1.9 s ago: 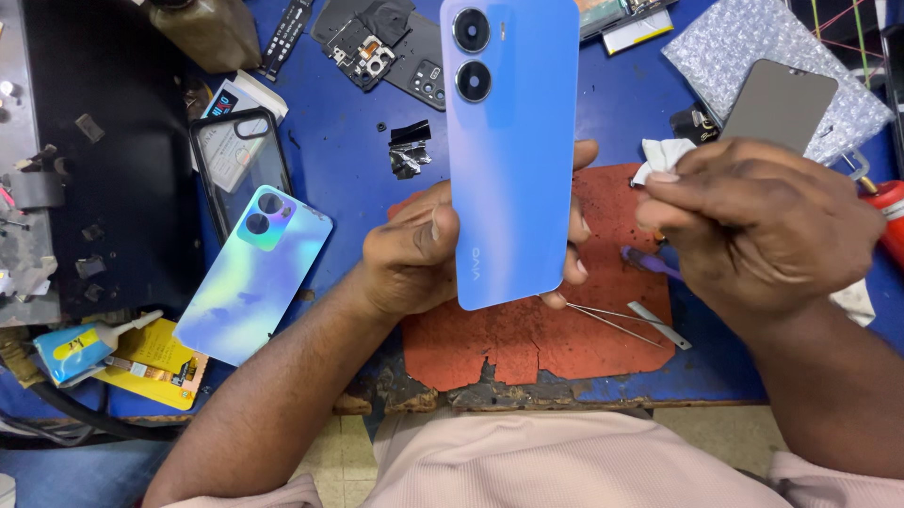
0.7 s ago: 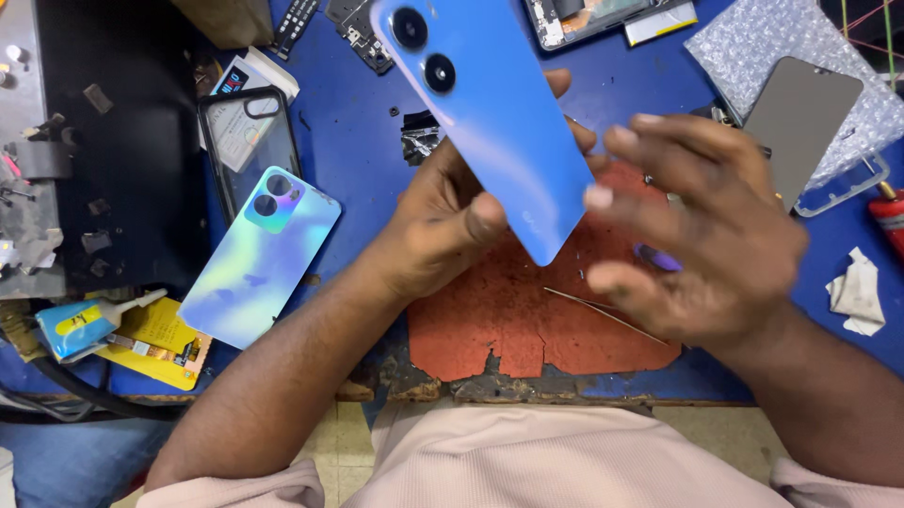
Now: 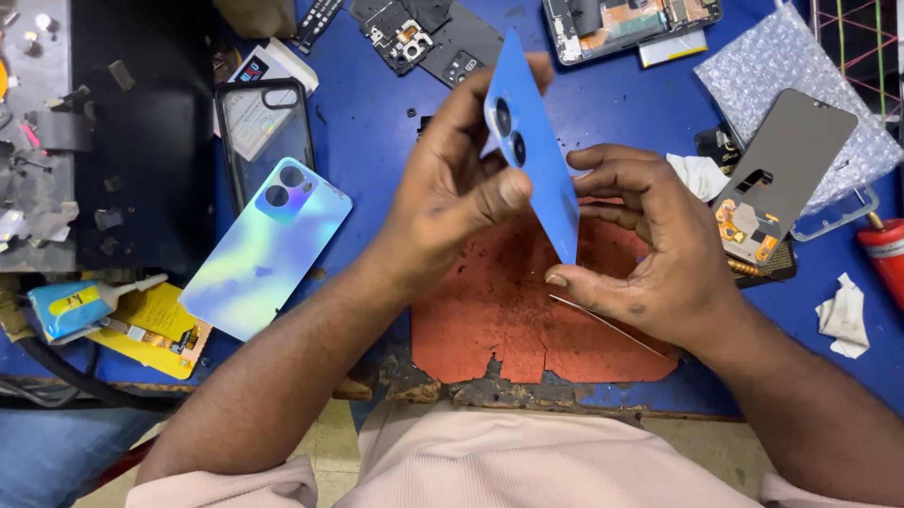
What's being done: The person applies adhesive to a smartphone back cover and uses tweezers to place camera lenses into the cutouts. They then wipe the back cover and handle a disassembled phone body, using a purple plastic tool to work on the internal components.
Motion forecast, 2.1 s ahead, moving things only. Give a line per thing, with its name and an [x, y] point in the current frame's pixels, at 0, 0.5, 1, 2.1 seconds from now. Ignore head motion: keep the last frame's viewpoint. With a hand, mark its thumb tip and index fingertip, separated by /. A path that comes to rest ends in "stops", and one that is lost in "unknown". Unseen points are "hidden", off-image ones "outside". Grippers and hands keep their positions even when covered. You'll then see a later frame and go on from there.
blue Vivo phone back cover: [537, 148] [528, 141] [699, 77] [775, 39]
left hand: [524, 190]/[519, 76] [471, 103]/[474, 63] [531, 177]/[515, 182] [554, 255]/[558, 243]
right hand: [553, 275]/[587, 180] [560, 255]/[602, 157] [758, 150]/[652, 97] [748, 126]/[795, 25]

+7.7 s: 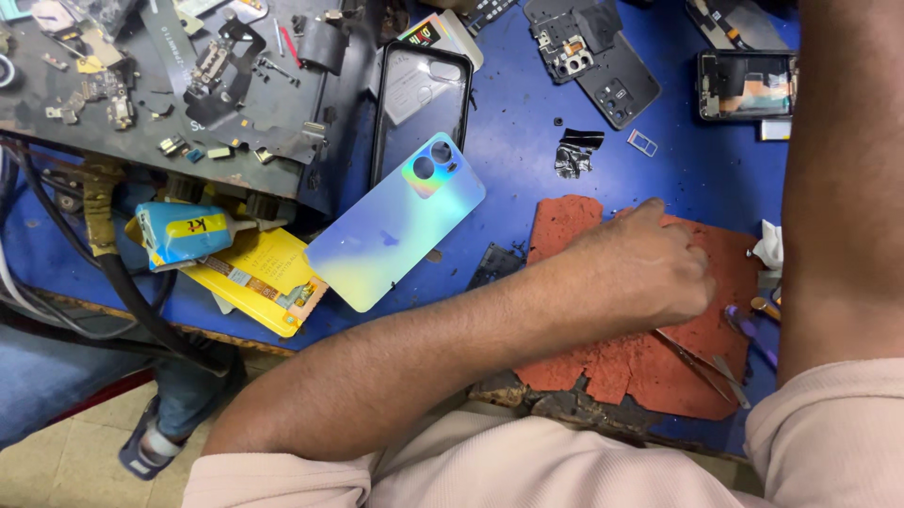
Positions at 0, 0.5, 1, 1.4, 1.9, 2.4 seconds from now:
blue Vivo phone back cover: hidden hidden hidden outside [900, 56] [699, 22]

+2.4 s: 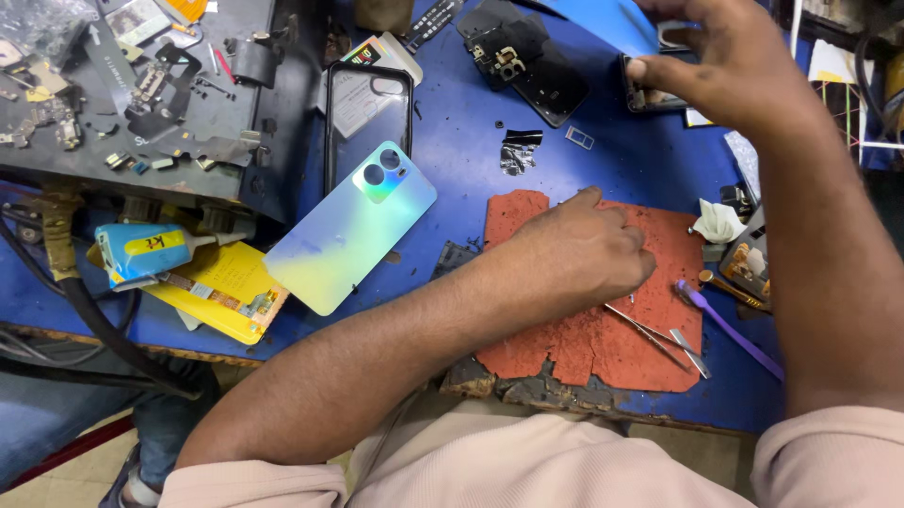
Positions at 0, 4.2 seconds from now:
right hand: [637, 74]/[645, 12] [582, 22]/[606, 34]

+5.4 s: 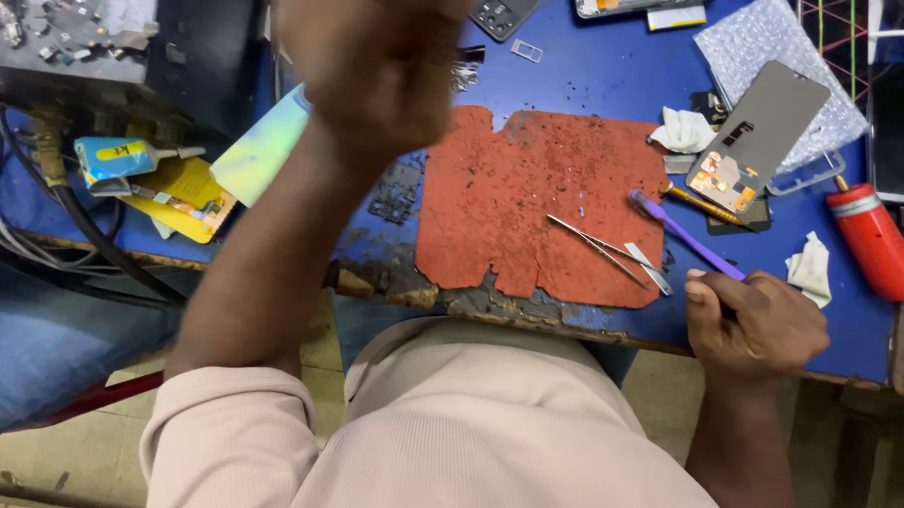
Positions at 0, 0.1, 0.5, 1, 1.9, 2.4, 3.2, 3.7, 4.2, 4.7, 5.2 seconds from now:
disassembled black phone body: [636, 6] [636, 6] hidden hidden hidden hidden outside outside [575, 14] [513, 63] [494, 111]
metal tweezers: [599, 247] [599, 247] [599, 247] [599, 247] [579, 222] [662, 230] hidden hidden [664, 278] stops
flat metal blade: [648, 268] [648, 268] [648, 268] [648, 268] [648, 268] [648, 268] [619, 283] [604, 290] [733, 224] [795, 26] [693, 72]
left hand: outside/[447, 10] outside/[390, 1] [273, 170]/[259, 154] [351, 232]/[360, 224] [378, 200]/[390, 175] unknown
right hand: [695, 278]/[707, 277] [693, 279]/[707, 279] [695, 279]/[708, 275] [660, 276]/[671, 270] [601, 243]/[579, 206] [689, 251]/[681, 221] [651, 291]/[646, 260] [632, 311]/[616, 274] [711, 248]/[712, 228] [767, 40]/[775, 31] [694, 82]/[698, 72]

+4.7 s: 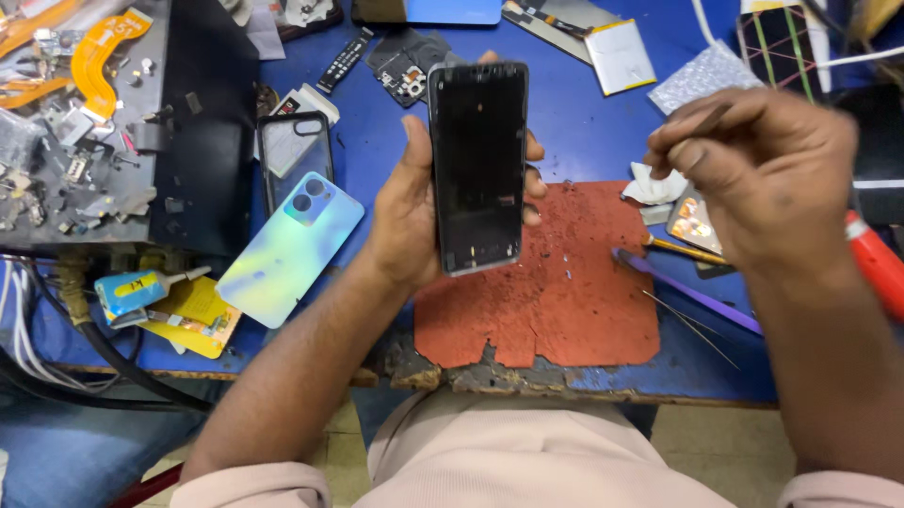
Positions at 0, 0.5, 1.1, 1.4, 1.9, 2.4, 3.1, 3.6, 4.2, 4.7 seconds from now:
disassembled black phone body: [479, 167] [476, 182] [483, 195] [482, 194] [529, 197] [563, 217] [558, 218] [557, 219] [573, 227] [571, 223]
flat metal blade: [706, 124] [640, 161] [640, 168] [636, 170] [618, 186] [540, 210] [533, 214] [532, 214] [554, 194] [551, 197]
left hand: [405, 112]/[501, 92] [404, 116]/[483, 90] [414, 119]/[495, 125] [412, 120]/[492, 126] [476, 162]/[518, 128] [528, 200]/[549, 160] [535, 211]/[550, 168] [539, 212]/[548, 169] [545, 220]/[550, 176] [543, 218]/[549, 172]
right hand: [680, 143]/[687, 133] [640, 169]/[643, 157] [637, 180]/[646, 169] [635, 185]/[647, 174] [626, 188]/[636, 182] [568, 213]/[579, 199] [560, 219]/[572, 203] [561, 220]/[573, 207] [576, 200]/[595, 192] [574, 201]/[592, 190]

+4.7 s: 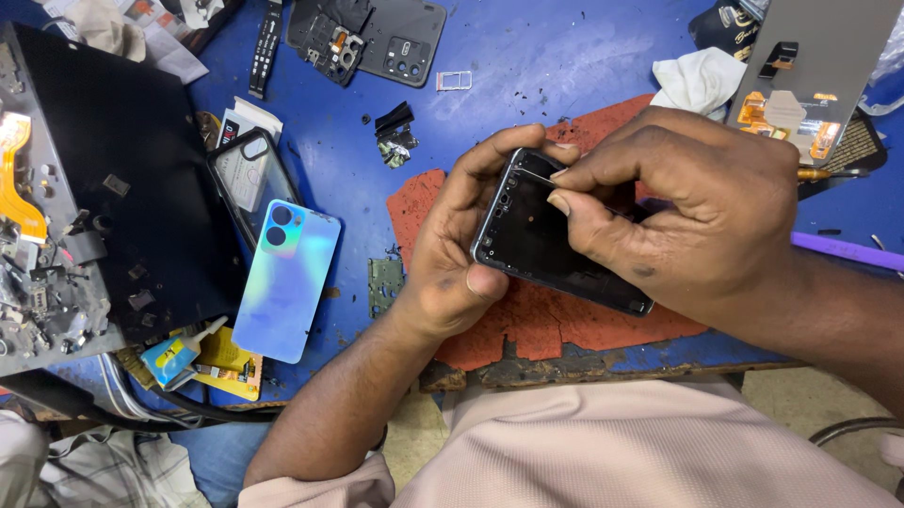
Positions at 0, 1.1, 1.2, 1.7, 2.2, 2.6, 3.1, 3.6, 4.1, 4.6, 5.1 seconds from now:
disassembled black phone body: [555, 240] [558, 232] [558, 230] [514, 260] [520, 259] [522, 258] [523, 254] [518, 246] [468, 218] [448, 218] [440, 202]
flat metal blade: [537, 178] [563, 160] [564, 157] [563, 151] [554, 149] [550, 152] [550, 151] [538, 175] [514, 225] [511, 248] [529, 237]
left hand: [486, 281]/[528, 139] [516, 297]/[533, 146] [519, 295]/[534, 145] [480, 213]/[498, 124] [495, 205]/[506, 134] [498, 199]/[508, 137] [498, 199]/[513, 144] [493, 193]/[500, 136] [435, 180]/[434, 127] [407, 173]/[415, 137] [424, 217]/[369, 125]
right hand: [562, 193]/[585, 173] [573, 167]/[614, 168] [579, 171]/[615, 172] [601, 148]/[590, 143] [583, 155]/[579, 148] [581, 155]/[580, 152] [582, 157]/[578, 150] [571, 182]/[566, 176] [539, 235]/[528, 223] [536, 258]/[525, 244] [552, 245]/[545, 227]

